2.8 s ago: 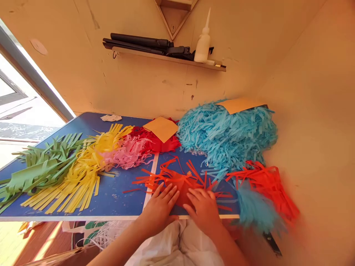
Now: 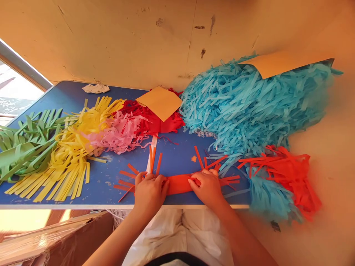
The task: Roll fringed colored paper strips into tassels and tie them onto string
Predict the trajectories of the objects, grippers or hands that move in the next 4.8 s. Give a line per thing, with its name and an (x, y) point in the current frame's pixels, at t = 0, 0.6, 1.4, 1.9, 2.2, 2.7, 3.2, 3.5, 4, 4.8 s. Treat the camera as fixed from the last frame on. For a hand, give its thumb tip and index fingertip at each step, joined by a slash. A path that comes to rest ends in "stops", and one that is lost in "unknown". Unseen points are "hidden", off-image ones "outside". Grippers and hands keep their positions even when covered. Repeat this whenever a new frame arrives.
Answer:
left hand: (166, 178)/(165, 182) (171, 191)/(175, 191) (167, 187)/(171, 187) (167, 177)/(162, 183) (167, 177)/(162, 182) (166, 182)/(172, 182) (168, 182)/(170, 182) (172, 185)/(172, 181) (164, 181)/(167, 184) (166, 176)/(170, 175)
right hand: (191, 178)/(192, 182) (194, 191)/(185, 187) (192, 183)/(192, 186) (192, 173)/(196, 179) (191, 173)/(197, 180) (199, 173)/(195, 168) (184, 182)/(184, 181) (185, 176)/(185, 179) (189, 177)/(189, 180) (193, 173)/(196, 173)

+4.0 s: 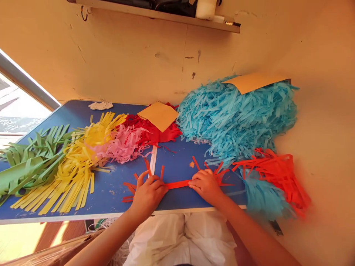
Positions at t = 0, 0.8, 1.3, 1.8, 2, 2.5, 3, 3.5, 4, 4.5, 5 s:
orange fringed paper strip: (178, 185) (179, 183) (178, 183) (179, 182) (182, 186) (183, 187) (184, 186) (181, 186) (193, 225) (187, 252) (185, 245)
left hand: (166, 187)/(168, 190) (167, 183)/(171, 182) (176, 183)/(175, 186) (176, 184)/(176, 186) (171, 188)/(174, 188) (171, 187)/(170, 189) (172, 185)/(174, 185) (180, 190)/(183, 189) (178, 208)/(185, 211) (181, 226)/(190, 227) (182, 224)/(190, 228)
right hand: (189, 182)/(189, 186) (192, 179)/(195, 178) (181, 180)/(184, 182) (183, 182)/(185, 185) (192, 183)/(191, 186) (195, 184)/(196, 187) (197, 182)/(199, 186) (187, 183)/(188, 188) (183, 213)/(185, 221) (188, 227)/(190, 217) (193, 217)/(196, 216)

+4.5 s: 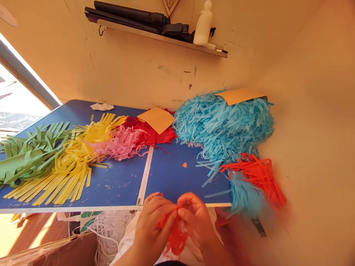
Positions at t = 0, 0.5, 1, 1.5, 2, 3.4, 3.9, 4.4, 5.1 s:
orange fringed paper strip: (176, 231) (174, 225) (180, 207) (175, 206) (171, 214) (178, 213) (176, 207) (178, 210) (181, 208)
left hand: (172, 210)/(179, 210) (173, 209)/(180, 213) (177, 209)/(182, 211) (177, 205)/(182, 208) (174, 195)/(176, 204) (184, 196)/(188, 198) (183, 197)/(187, 199) (184, 202)/(186, 206) (184, 205)/(187, 206)
right hand: (178, 211)/(180, 204) (182, 203)/(185, 204) (186, 207)/(189, 207) (183, 197)/(185, 196) (194, 145)/(192, 147) (191, 192)/(188, 194) (190, 196)/(188, 198) (191, 200)/(190, 204) (191, 203)/(190, 206)

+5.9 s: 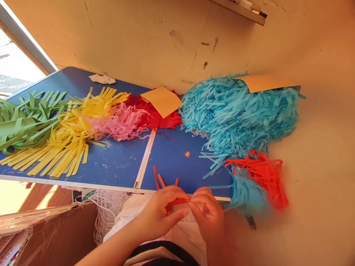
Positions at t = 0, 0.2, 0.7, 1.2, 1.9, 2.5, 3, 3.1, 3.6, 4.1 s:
orange fringed paper strip: (176, 202) (171, 205) (169, 202) (173, 214) (170, 221) (168, 239) (174, 215) (171, 216) (172, 225) (177, 242)
white string: hidden hidden hidden hidden hidden (232, 217) (201, 236) (204, 230) (225, 228) (189, 225)
left hand: (188, 208)/(191, 203) (183, 205)/(182, 210) (182, 205)/(186, 208) (185, 214)/(184, 219) (201, 231)/(196, 235) (193, 218)/(183, 224) (198, 234)/(194, 239) (198, 242)/(197, 246) (184, 228)/(183, 233) (189, 218)/(185, 210)
right hand: (190, 202)/(190, 206) (192, 205)/(190, 208) (191, 205)/(189, 209) (192, 217)/(188, 221) (200, 227)/(197, 235) (298, 242)/(289, 238) (209, 228)/(199, 241) (212, 222)/(201, 227) (278, 213)/(267, 209) (196, 219)/(190, 230)

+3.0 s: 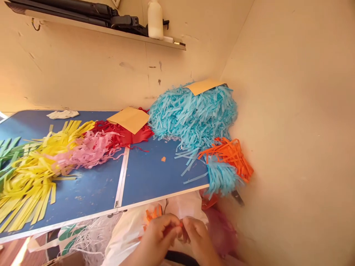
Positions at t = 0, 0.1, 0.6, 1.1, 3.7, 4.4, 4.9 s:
orange fringed paper strip: (155, 220) (153, 223) (156, 233) (156, 241) (145, 231) stops
light blue fringed paper strip: hidden hidden hidden hidden (215, 166) (215, 144) (177, 129)
white string: (182, 229) (184, 222) (200, 213) (166, 222) hidden hidden hidden
left hand: (179, 228)/(178, 235) (181, 236)/(181, 241) (167, 230)/(168, 236) (163, 214)/(162, 211) (182, 205)/(185, 206) unknown
right hand: (186, 218)/(183, 235) (187, 211)/(181, 221) (231, 182)/(226, 183) (170, 213)/(170, 227) (209, 153)/(210, 156) (234, 132)/(235, 133) (192, 128)/(188, 128)

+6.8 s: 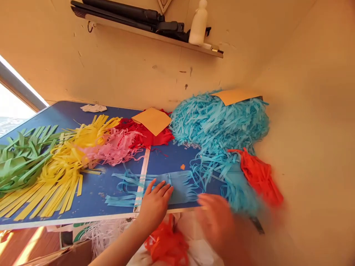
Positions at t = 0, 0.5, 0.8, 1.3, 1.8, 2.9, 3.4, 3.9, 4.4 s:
light blue fringed paper strip: (169, 187) (170, 188) (171, 185) (172, 183) (171, 183) (172, 178) stops
left hand: (163, 196)/(173, 190) (162, 200)/(170, 197) (161, 192)/(164, 194) (163, 178)/(158, 181) (162, 176)/(160, 173) (165, 181)/(168, 183) (164, 175)/(159, 181) (163, 175)/(159, 179) (167, 182)/(168, 181)
right hand: (205, 207)/(200, 198) (189, 191)/(191, 176) (184, 187)/(182, 192) (183, 177)/(185, 183) (183, 176)/(185, 181) (186, 181)/(182, 179) (182, 173)/(184, 179) (182, 173)/(186, 178) (177, 176)/(179, 180)

